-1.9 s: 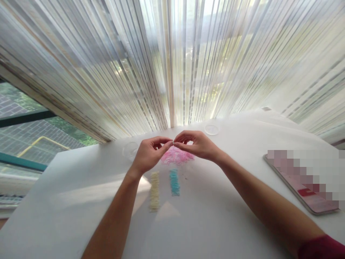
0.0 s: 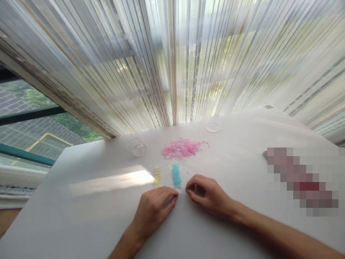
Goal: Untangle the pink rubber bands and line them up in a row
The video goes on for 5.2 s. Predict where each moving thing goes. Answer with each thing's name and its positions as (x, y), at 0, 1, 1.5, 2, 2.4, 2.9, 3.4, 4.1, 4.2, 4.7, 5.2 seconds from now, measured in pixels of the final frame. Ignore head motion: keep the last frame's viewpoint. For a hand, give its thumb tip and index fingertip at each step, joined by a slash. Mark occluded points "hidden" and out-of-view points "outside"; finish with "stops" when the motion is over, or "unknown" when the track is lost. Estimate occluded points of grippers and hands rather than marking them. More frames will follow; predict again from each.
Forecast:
left hand: (174, 197)/(178, 197) (177, 193)/(176, 194) (177, 192)/(177, 192) (177, 190)/(176, 192) (176, 188)/(174, 189) (177, 189)/(176, 190) (175, 190)/(177, 192) (177, 189)/(177, 189) (176, 187)/(177, 189) (180, 192)/(182, 192) (174, 186)/(175, 185)

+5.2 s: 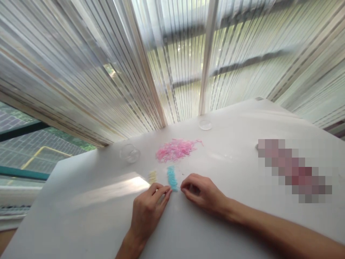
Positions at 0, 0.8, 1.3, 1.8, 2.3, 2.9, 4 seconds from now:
left hand: (168, 191)/(170, 189) (173, 197)/(176, 194) (168, 195)/(170, 195) (168, 194)/(170, 195) (166, 193)/(168, 193) (153, 151)/(156, 147) (153, 156)/(156, 155)
right hand: (185, 190)/(182, 192) (183, 194)/(180, 196) (184, 194)/(179, 195) (181, 198)/(175, 198) (182, 193)/(178, 195) (188, 179)/(186, 181) (171, 141)/(168, 142)

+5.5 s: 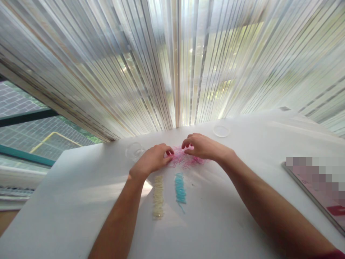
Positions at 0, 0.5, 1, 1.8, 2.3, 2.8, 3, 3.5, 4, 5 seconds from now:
left hand: (172, 157)/(173, 157) (169, 153)/(170, 154) (169, 153)/(170, 155) (169, 160)/(170, 157) (167, 155)/(170, 156) (167, 154)/(168, 154) (166, 154)/(168, 153) (175, 154)/(177, 155) (174, 154)/(176, 152) (167, 151)/(169, 152)
right hand: (187, 152)/(182, 150) (189, 148)/(184, 151) (195, 150)/(192, 151) (191, 152)/(186, 152) (180, 155)/(177, 156) (187, 150)/(184, 152) (192, 150)/(189, 153) (182, 155)/(180, 155) (188, 151)/(185, 154) (187, 152)/(182, 152)

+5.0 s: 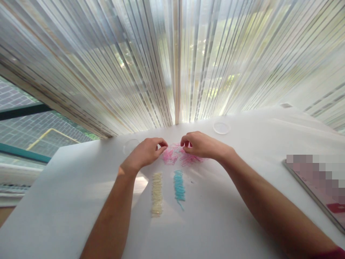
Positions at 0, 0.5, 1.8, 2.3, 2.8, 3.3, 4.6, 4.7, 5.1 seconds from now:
pile of pink rubber bands: (182, 155) (179, 155) (184, 153) (178, 155) (180, 156) (183, 155) (189, 151) stops
blue rubber band: hidden hidden hidden hidden hidden hidden (189, 134) (187, 135) (180, 138)
left hand: (166, 148)/(168, 149) (168, 152)/(166, 151) (163, 149)/(165, 151) (163, 151)/(165, 151) (161, 151)/(163, 154) (166, 155)/(166, 156) (176, 150)/(176, 147) (177, 148)/(177, 143) (180, 141)/(180, 141)
right hand: (186, 149)/(181, 148) (181, 149)/(179, 151) (187, 141)/(181, 141) (173, 153)/(166, 152) (180, 147)/(176, 149) (184, 147)/(180, 150) (191, 133)/(188, 134) (189, 135)/(187, 136) (183, 139)/(180, 140)

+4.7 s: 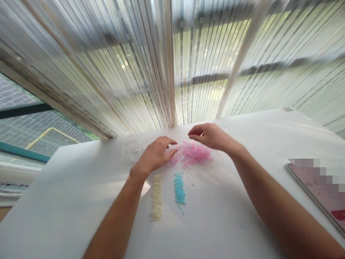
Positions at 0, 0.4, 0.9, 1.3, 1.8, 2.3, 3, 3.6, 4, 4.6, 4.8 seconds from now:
pile of pink rubber bands: (190, 154) (189, 155) (185, 157) (185, 157) (181, 158) (183, 156) (181, 158) (181, 157) (181, 158) (185, 156) (185, 156)
blue rubber band: (189, 137) (182, 140) (168, 140) (166, 137) (167, 139) (170, 143) (164, 141) stops
left hand: (178, 150)/(178, 145) (181, 143)/(181, 143) (169, 140)/(168, 142) (166, 138)/(165, 139) (167, 140)/(166, 141) (169, 144)/(170, 146) (164, 142)/(164, 143) stops
right hand: (191, 137)/(188, 138) (184, 141)/(182, 142) (188, 150)/(185, 150) (189, 148)/(186, 151) (177, 147)/(174, 149) (191, 154)/(187, 153) (176, 149)/(174, 150) (184, 152)/(181, 150) (178, 148)/(176, 149) (192, 140)/(186, 142) (195, 142)/(193, 143)

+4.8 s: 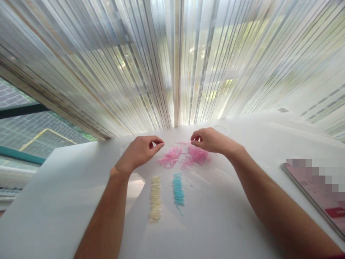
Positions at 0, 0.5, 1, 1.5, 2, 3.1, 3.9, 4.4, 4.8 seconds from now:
blue rubber band: (164, 144) (164, 144) (164, 145) (171, 146) (180, 148) (170, 143) stops
left hand: (163, 145)/(163, 146) (164, 145)/(163, 146) (164, 146)/(163, 146) (171, 148)/(171, 149) (180, 149)/(180, 150) (170, 144)/(169, 146) stops
right hand: (193, 143)/(191, 143) (196, 147)/(192, 148) (189, 148)/(187, 149) (189, 146)/(188, 148) (184, 143)/(185, 146) (182, 151)/(177, 152) stops

